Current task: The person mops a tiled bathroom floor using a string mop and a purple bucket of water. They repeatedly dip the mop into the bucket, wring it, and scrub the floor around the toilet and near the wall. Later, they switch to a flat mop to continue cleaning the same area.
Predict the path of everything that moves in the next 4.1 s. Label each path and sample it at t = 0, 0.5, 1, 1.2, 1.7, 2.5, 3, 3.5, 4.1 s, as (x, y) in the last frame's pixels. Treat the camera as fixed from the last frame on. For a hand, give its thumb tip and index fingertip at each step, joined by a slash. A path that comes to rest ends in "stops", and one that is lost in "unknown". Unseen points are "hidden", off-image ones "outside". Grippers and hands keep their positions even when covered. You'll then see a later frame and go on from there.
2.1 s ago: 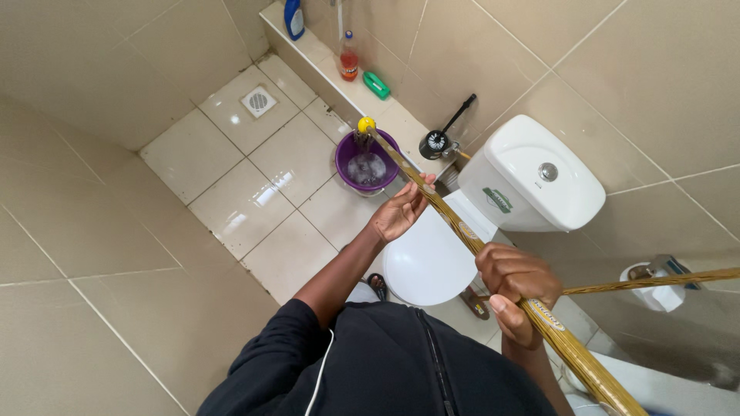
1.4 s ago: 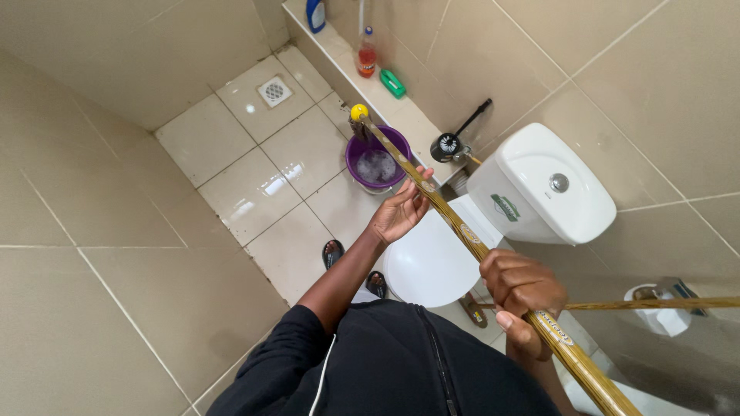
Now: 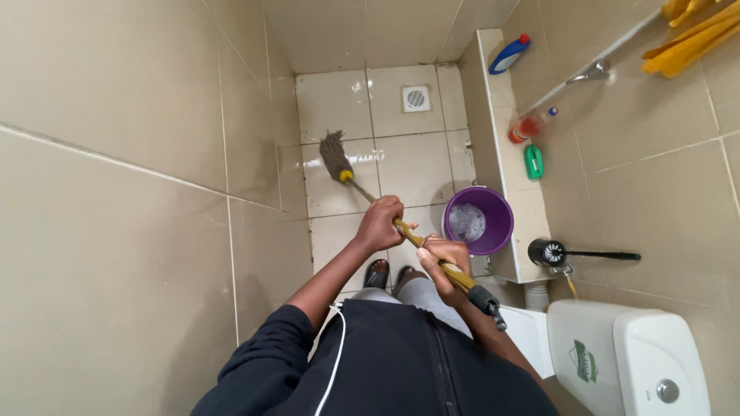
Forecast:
string mop with yellow cap and wooden handle: (382, 210) (367, 93) (417, 33) (445, 20) (434, 51) (406, 152) (447, 193) (406, 231) (412, 361)
left hand: (414, 224)/(395, 221) (386, 116)/(376, 123) (427, 60)/(414, 44) (450, 52)/(441, 46) (442, 92)/(438, 90) (418, 179)/(418, 175) (440, 222)/(435, 219) (417, 259)/(412, 253) (428, 368)/(422, 368)
right hand: (423, 252)/(434, 270) (387, 128)/(403, 122) (429, 54)/(438, 55) (429, 48)/(436, 52) (460, 73)/(459, 84) (416, 206)/(422, 218) (416, 241)/(418, 242) (462, 293)/(440, 294) outside

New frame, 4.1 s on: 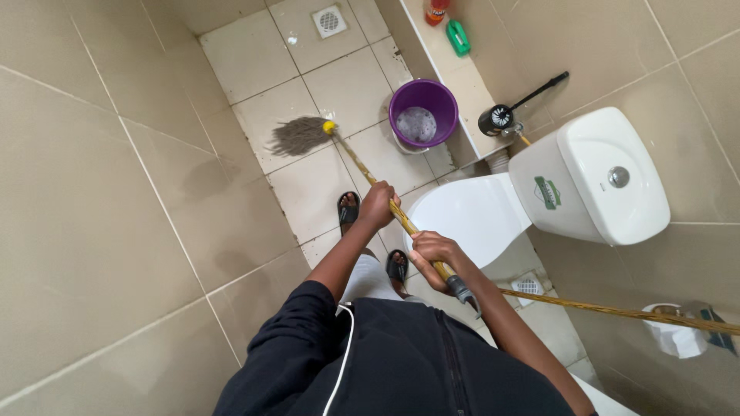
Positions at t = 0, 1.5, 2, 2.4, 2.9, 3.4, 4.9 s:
string mop with yellow cap and wooden handle: (371, 179) (421, 297) (465, 326) (417, 316) (438, 366) (475, 359) outside
left hand: (398, 199)/(392, 202) (445, 287)/(438, 293) (476, 318)/(466, 314) (431, 305)/(427, 303) (449, 329)/(444, 340) (480, 338)/(472, 340) (497, 396)/(489, 394)
right hand: (412, 252)/(430, 267) (498, 400)/(520, 403) (535, 414)/outside (513, 390)/(507, 396) outside outside outside

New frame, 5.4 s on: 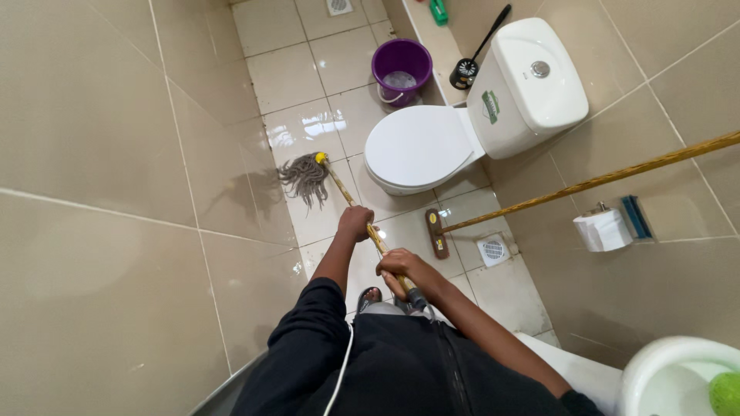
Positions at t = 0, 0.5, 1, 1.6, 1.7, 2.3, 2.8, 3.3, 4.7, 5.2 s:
string mop with yellow cap and wooden handle: (351, 202) (397, 230) (356, 209) (394, 290) (401, 308) (440, 309) (469, 353) (402, 375) (447, 365) (362, 297)
left hand: (378, 227)/(368, 225) (415, 248)/(402, 243) (385, 235)/(382, 226) (431, 289)/(419, 291) (440, 301)/(433, 304) (458, 316)/(456, 317) (477, 361)/(469, 354) (417, 370)/(413, 368) (465, 361)/(464, 360) (381, 296)/(381, 295)
right hand: (385, 277)/(381, 275) (398, 266)/(388, 266) (436, 249)/(420, 249) (492, 291)/(476, 298) (506, 309)/(490, 318) (538, 410)/(526, 411) outside outside outside (444, 370)/(434, 366)

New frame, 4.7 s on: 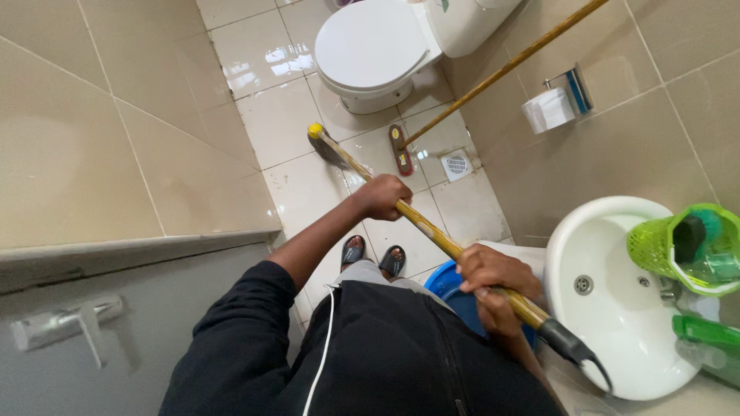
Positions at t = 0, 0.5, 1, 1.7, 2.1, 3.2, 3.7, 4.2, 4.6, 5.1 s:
string mop with yellow cap and wooden handle: (370, 178) (302, 152) (360, 189) (335, 190) (257, 223) (177, 306) (186, 328) hidden hidden hidden
red-bristled broom with wooden handle: (504, 70) (504, 70) (504, 70) (504, 70) (504, 70) (359, 35) outside outside outside outside
left hand: (401, 207)/(400, 206) (331, 174)/(331, 172) (404, 211)/(397, 208) (363, 178)/(351, 197) (266, 197)/(276, 222) (183, 279)/(178, 308) (220, 198)/(232, 208) outside outside outside
right hand: (482, 296)/(469, 287) (373, 196)/(364, 195) (457, 226)/(445, 223) (378, 221)/(372, 187) (473, 133)/(467, 125) (421, 20)/(433, 47) outside outside outside outside

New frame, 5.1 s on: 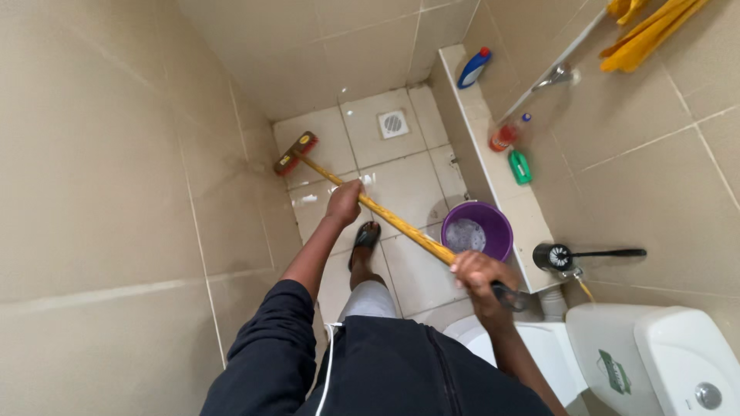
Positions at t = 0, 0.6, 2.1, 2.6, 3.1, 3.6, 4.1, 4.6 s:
red-bristled broom with wooden handle: (382, 211) outside (444, 28) (486, 183) (467, 240) (425, 271) outside outside
left hand: (359, 199)/(357, 191) (393, 116)/(379, 123) (444, 142)/(436, 127) (465, 232)/(450, 225) (437, 233)/(427, 221) (420, 239)/(420, 229) outside outside
right hand: (472, 277)/(475, 289) (435, 91)/(438, 109) (438, 147)/(446, 162) (494, 250)/(493, 274) (459, 291)/(465, 307) (437, 281)/(446, 300) outside outside

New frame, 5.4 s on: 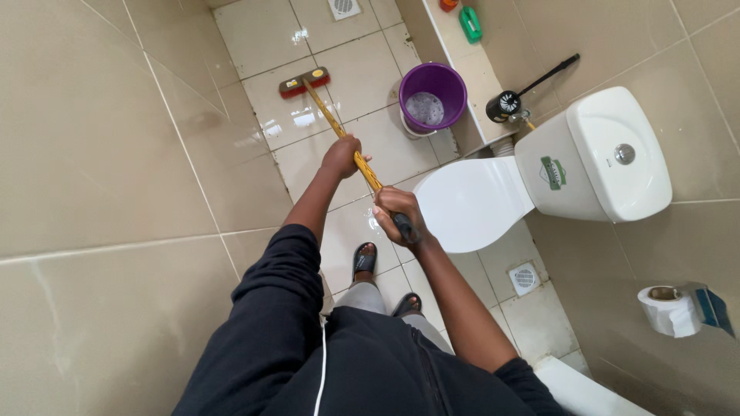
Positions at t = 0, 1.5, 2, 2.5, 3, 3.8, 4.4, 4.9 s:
red-bristled broom with wooden handle: (356, 156) (511, 374) (518, 368) outside (587, 393) outside outside outside
left hand: (372, 156)/(357, 153) (495, 335)/(476, 336) (484, 333)/(475, 332) (588, 386)/(579, 384) (530, 347)/(527, 347) (699, 415)/(682, 403) outside/(663, 413) outside
right hand: (379, 208)/(393, 212) outside outside outside outside outside outside outside

